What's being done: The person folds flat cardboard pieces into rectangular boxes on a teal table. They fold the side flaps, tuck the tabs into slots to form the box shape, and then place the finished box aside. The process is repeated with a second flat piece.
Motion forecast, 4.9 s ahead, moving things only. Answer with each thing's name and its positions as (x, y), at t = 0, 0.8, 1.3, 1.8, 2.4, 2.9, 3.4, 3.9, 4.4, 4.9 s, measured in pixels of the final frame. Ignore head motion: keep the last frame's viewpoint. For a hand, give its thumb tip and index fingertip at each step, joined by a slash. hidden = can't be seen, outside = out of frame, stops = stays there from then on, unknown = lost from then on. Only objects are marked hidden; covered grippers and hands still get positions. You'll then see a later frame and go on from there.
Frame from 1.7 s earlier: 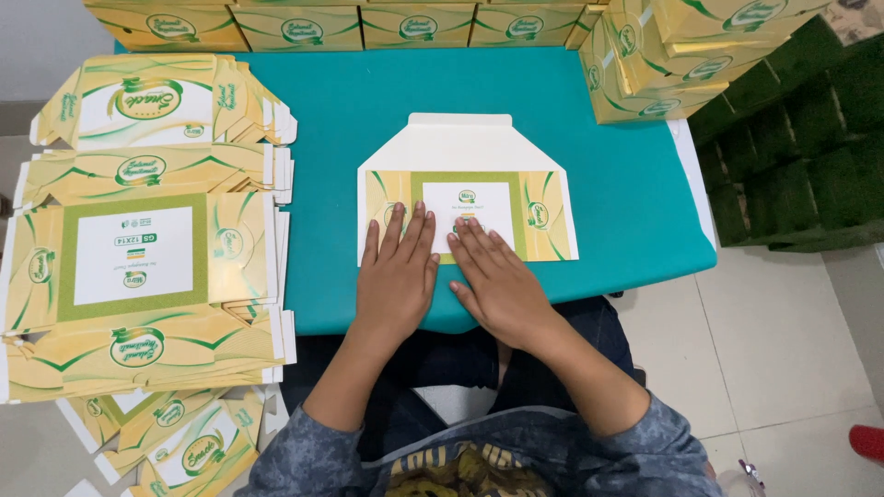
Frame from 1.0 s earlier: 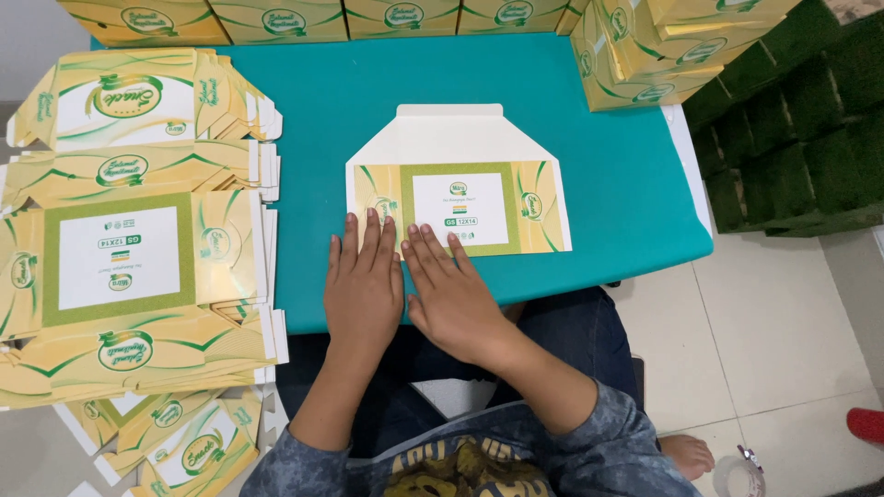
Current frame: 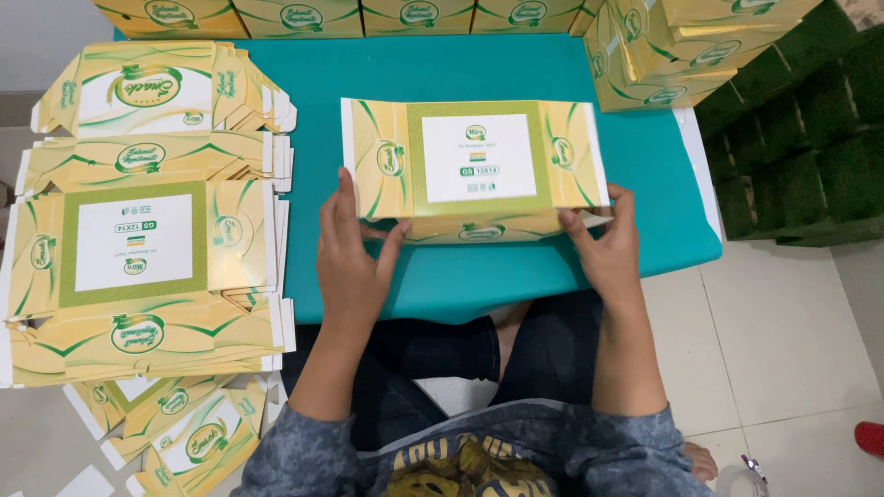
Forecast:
yellow and white cardboard snack box blank: (474, 166) (473, 155) (471, 152) (491, 144) (476, 205) (445, 200) (449, 210) (456, 213) stops
left hand: (409, 224)/(345, 172) (490, 297)/(448, 223) (490, 290)/(448, 220) (492, 291)/(448, 217) (363, 304)/(356, 284) (323, 290)/(320, 277) (339, 301)/(334, 278) (360, 324)/(341, 280) (358, 315)/(342, 284) (350, 295)/(349, 295)
right hand: (555, 219)/(590, 197) (463, 261)/(458, 216) (574, 206)/(580, 178) (598, 128)/(591, 118) (452, 299)/(423, 278) (411, 332)/(413, 277) (354, 331)/(345, 282) (371, 339)/(363, 284) (371, 343)/(366, 290) (379, 339)/(367, 291)

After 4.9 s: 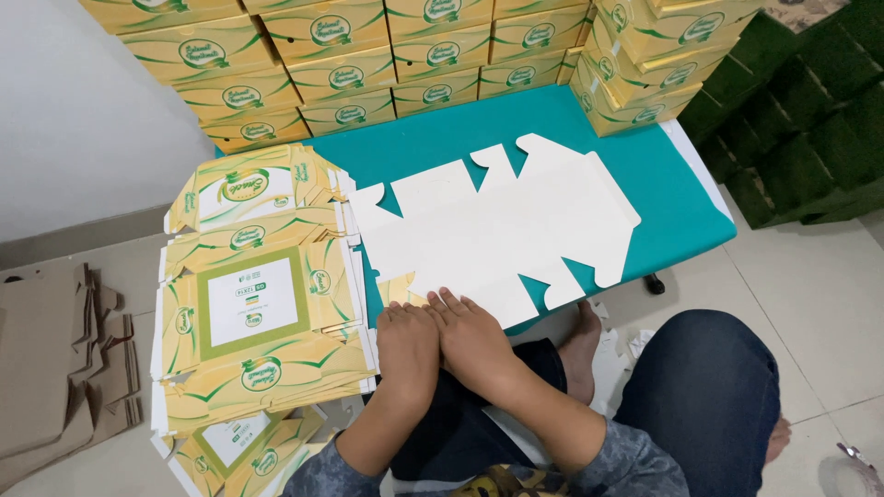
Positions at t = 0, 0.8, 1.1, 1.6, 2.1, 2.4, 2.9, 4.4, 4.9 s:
yellow and white cardboard snack box blank: (490, 235) (497, 239) (493, 229) (498, 228) (495, 224) (493, 223) stops
left hand: (411, 316)/(410, 318) (413, 332)/(407, 321) (432, 349)/(396, 304) (474, 341)/(424, 299) (470, 336)/(434, 287) (469, 335)/(435, 285) (467, 336)/(435, 284) (534, 313)/(518, 258) (529, 319)/(514, 255)
right hand: (443, 346)/(426, 307) (437, 360)/(428, 312) (472, 358)/(443, 309) (471, 266)/(464, 234) (479, 315)/(475, 269) (473, 320)/(494, 266) (494, 328)/(482, 272) (536, 288)/(544, 253) (531, 279)/(527, 243)

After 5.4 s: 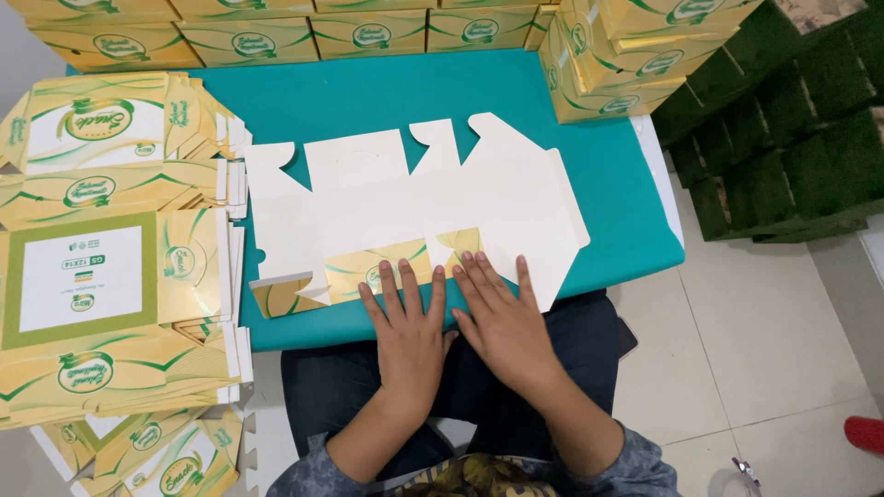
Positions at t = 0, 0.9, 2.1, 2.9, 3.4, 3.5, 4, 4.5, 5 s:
yellow and white cardboard snack box blank: (414, 215) (422, 220) (438, 214) (448, 191) (440, 190) (442, 190) (439, 188) (451, 227) (443, 247)
left hand: (451, 331)/(440, 267) (513, 338)/(505, 268) (510, 342)/(502, 287) (428, 348)/(418, 328) (413, 333)/(413, 329) (414, 332)/(413, 329) (413, 333)/(411, 329) (340, 348)/(329, 330) (288, 302)/(281, 260)
right hand: (462, 309)/(463, 264) (527, 267)/(530, 236) (616, 277)/(593, 245) (460, 333)/(446, 323) (429, 331)/(408, 301) (438, 327)/(417, 299) (489, 315)/(477, 284) (495, 335)/(479, 314) (407, 327)/(394, 315)

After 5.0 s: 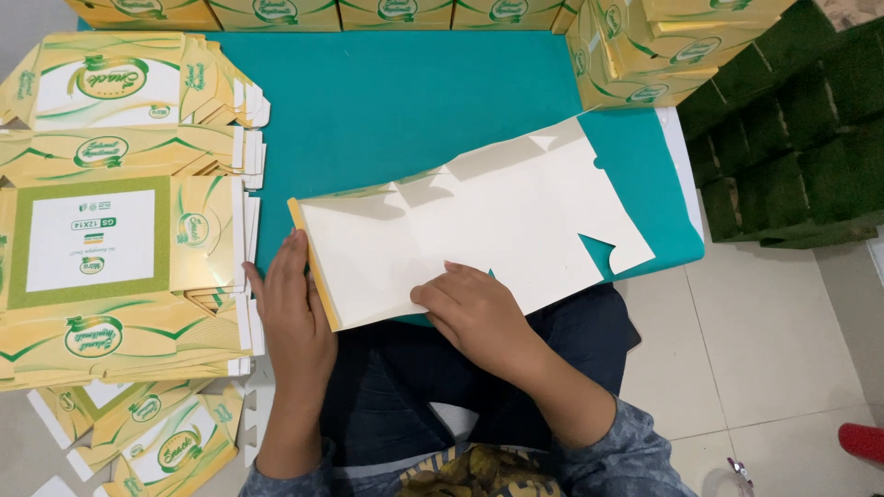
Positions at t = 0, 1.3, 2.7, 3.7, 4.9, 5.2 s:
yellow and white cardboard snack box blank: (467, 228) (479, 222) stops
left hand: (308, 274)/(304, 230) (342, 262)/(335, 245) (373, 332)/(369, 251) (425, 339)/(414, 260) (437, 333)/(428, 265) (439, 337)/(428, 265)
right hand: (426, 306)/(413, 293) (368, 303)/(370, 252) (403, 341)/(397, 278) (465, 270)/(461, 229) (458, 312)/(451, 265) (465, 312)/(456, 270)

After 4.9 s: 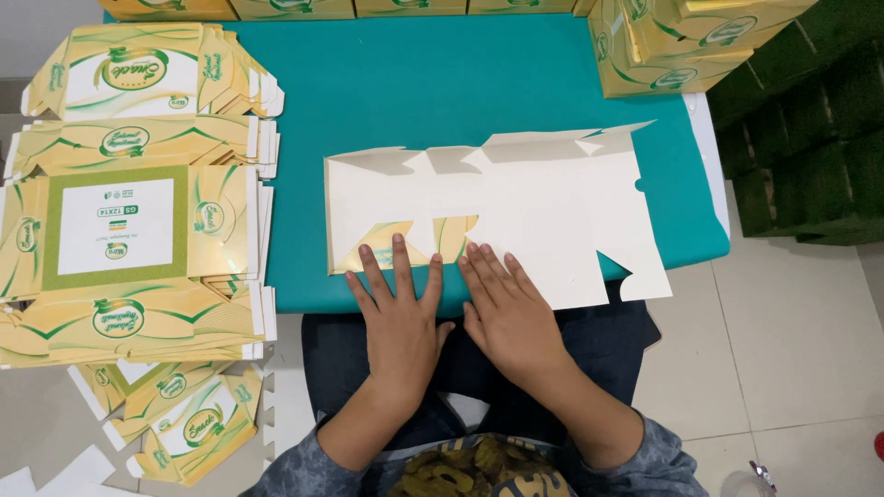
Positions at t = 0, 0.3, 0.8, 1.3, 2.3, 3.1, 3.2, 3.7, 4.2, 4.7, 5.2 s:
yellow and white cardboard snack box blank: (495, 213) (493, 212) (492, 216) (487, 204) (485, 205) (486, 203) (485, 204) (477, 206) (471, 206) stops
left hand: (445, 323)/(436, 254) (446, 327)/(436, 254) (485, 314)/(461, 247) (494, 310)/(488, 244) (492, 304)/(501, 243) (523, 305)/(514, 240) (541, 300)/(542, 236) (575, 303)/(592, 239) (582, 314)/(594, 241) (572, 310)/(589, 244) (567, 312)/(591, 239)
right hand: (466, 303)/(459, 254) (472, 303)/(464, 260) (487, 312)/(466, 267) (552, 265)/(551, 231) (511, 277)/(538, 234) (562, 264)/(577, 228) (561, 266)/(577, 230) (635, 301)/(648, 253) (608, 235)/(621, 199) (585, 268)/(593, 223) (600, 256)/(628, 217)

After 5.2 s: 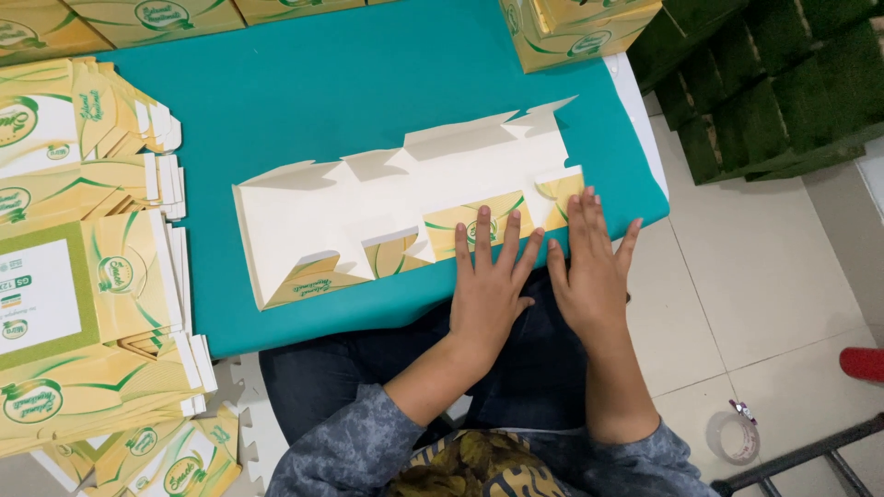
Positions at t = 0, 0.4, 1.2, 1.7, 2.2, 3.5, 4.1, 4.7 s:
yellow and white cardboard snack box blank: (410, 207) (419, 206) (396, 175) (349, 109) (345, 113) (343, 116) (343, 113) (341, 109)
left hand: (531, 301)/(541, 226) (547, 245)/(508, 171) (477, 215)/(504, 195) (433, 150)/(439, 137) (432, 144)/(432, 138) (432, 164)/(431, 144) (337, 159)/(338, 147) (342, 166)/(331, 161)
right hand: (553, 241)/(575, 197) (561, 235)/(610, 190) (527, 208)/(533, 188) (469, 139)/(465, 126) (474, 130)/(473, 116) (458, 138)/(438, 125) (458, 136)/(437, 112) (456, 134)/(438, 115)

